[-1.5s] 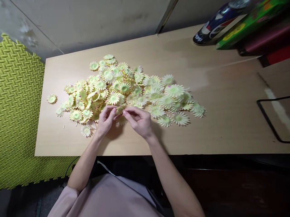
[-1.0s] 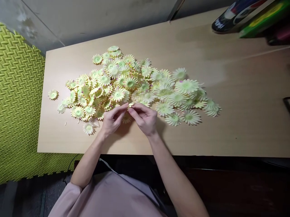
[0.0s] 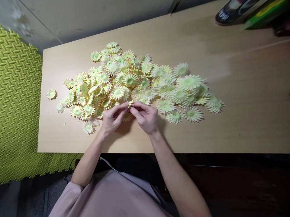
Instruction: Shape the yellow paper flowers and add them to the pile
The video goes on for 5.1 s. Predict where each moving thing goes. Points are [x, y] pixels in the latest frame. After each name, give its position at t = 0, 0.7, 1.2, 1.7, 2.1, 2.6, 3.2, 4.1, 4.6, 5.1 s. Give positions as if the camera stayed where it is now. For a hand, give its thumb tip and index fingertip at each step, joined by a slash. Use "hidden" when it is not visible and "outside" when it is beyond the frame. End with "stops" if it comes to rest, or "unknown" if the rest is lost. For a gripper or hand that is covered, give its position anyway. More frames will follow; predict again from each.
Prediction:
stack of yellow paper flowers: [130, 105] [119, 106] [121, 104] [123, 104] [127, 102] stops
pale yellow paper flower: hidden [129, 108] [188, 80] [191, 82] stops
left hand: [127, 111]/[129, 105] [114, 102]/[112, 105] [115, 102]/[112, 104] [117, 103]/[116, 104] [124, 108]/[125, 104] [124, 109]/[127, 103] stops
right hand: [131, 108]/[128, 108] [135, 109]/[133, 109] [190, 89]/[187, 90] [163, 94]/[163, 96] [127, 107]/[126, 107] stops

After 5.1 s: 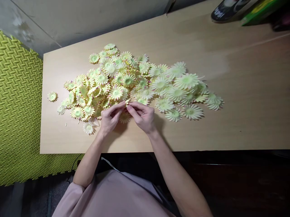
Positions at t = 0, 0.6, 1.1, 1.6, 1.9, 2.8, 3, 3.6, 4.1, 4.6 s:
stack of yellow paper flowers: [127, 103] [127, 103] [126, 104] [126, 104] [126, 104] [125, 106] [123, 107] [122, 106] [118, 104] [122, 104]
pale yellow paper flower: hidden hidden hidden hidden hidden hidden hidden hidden [143, 97] [174, 81]
left hand: [124, 109]/[126, 104] [124, 109]/[126, 104] [124, 109]/[126, 104] [123, 109]/[125, 104] [124, 109]/[126, 104] [121, 106]/[120, 108] [118, 105]/[118, 107] [118, 105]/[116, 107] [112, 103]/[110, 105] [117, 104]/[114, 106]
right hand: [127, 108]/[124, 107] [127, 108]/[124, 107] [128, 108]/[124, 107] [127, 109]/[123, 107] [127, 108]/[124, 107] [127, 109]/[126, 112] [129, 109]/[128, 113] [133, 110]/[132, 114] [147, 101]/[145, 102] [179, 86]/[179, 92]

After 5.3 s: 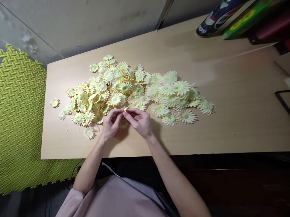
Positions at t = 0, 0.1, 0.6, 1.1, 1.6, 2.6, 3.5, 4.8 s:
stack of yellow paper flowers: [125, 110] [125, 110] [126, 109] [125, 111] [121, 112] [119, 109] [126, 110] [126, 109]
left hand: [123, 115]/[124, 113] [123, 115]/[124, 112] [123, 115]/[125, 112] [125, 116]/[124, 113] [117, 110]/[114, 113] [113, 109]/[110, 111] [123, 115]/[125, 112] [123, 116]/[126, 113]
right hand: [124, 114]/[124, 114] [124, 115]/[124, 113] [124, 114]/[124, 113] [125, 115]/[123, 113] [126, 117]/[126, 117] [177, 89]/[180, 93] [124, 114]/[125, 114] [126, 114]/[124, 114]

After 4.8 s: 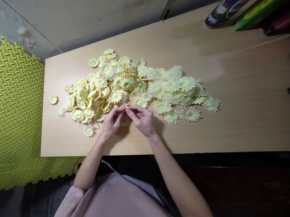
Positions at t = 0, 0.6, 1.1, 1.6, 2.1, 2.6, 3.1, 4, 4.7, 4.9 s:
stack of yellow paper flowers: [126, 106] [126, 106] [126, 106] [124, 108] [123, 109] [119, 108] [120, 106] [127, 106] [129, 107] [130, 106]
pale yellow paper flower: hidden hidden hidden hidden hidden [127, 112] [174, 79] [173, 83] stops
left hand: [124, 113]/[126, 110] [124, 113]/[127, 110] [124, 113]/[127, 110] [124, 111]/[121, 112] [119, 109]/[117, 111] [114, 106]/[111, 108] [115, 107]/[111, 108] [123, 116]/[127, 106] [123, 116]/[129, 107] [123, 116]/[130, 107]
right hand: [126, 111]/[125, 112] [127, 111]/[125, 112] [127, 112]/[125, 112] [125, 113]/[124, 113] [126, 113]/[125, 115] [135, 113]/[134, 115] [173, 86]/[175, 91] [126, 111]/[126, 112] [128, 111]/[126, 113] [128, 112]/[126, 113]

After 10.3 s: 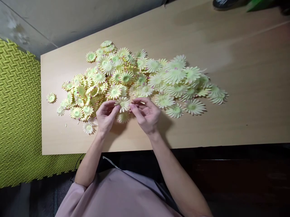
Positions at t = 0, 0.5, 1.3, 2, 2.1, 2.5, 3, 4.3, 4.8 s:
stack of yellow paper flowers: [123, 104] [167, 84] [160, 82] stops
stack of yellow paper flowers: [142, 98] [142, 98] [140, 94] [131, 91] stops
left hand: [121, 106]/[116, 103] [121, 106]/[116, 101] [120, 107]/[118, 104] [130, 101]/[131, 91] [129, 101]/[130, 92] [131, 103]/[132, 93] [130, 103]/[131, 94] [124, 101]/[128, 93] [126, 100]/[129, 92]
right hand: [131, 106]/[131, 102] [173, 82]/[178, 91] [142, 102]/[137, 99] [131, 93]/[134, 94] [131, 93]/[132, 96] [133, 95]/[136, 97] [131, 94]/[131, 102] [132, 99]/[129, 100] [131, 98]/[128, 99]

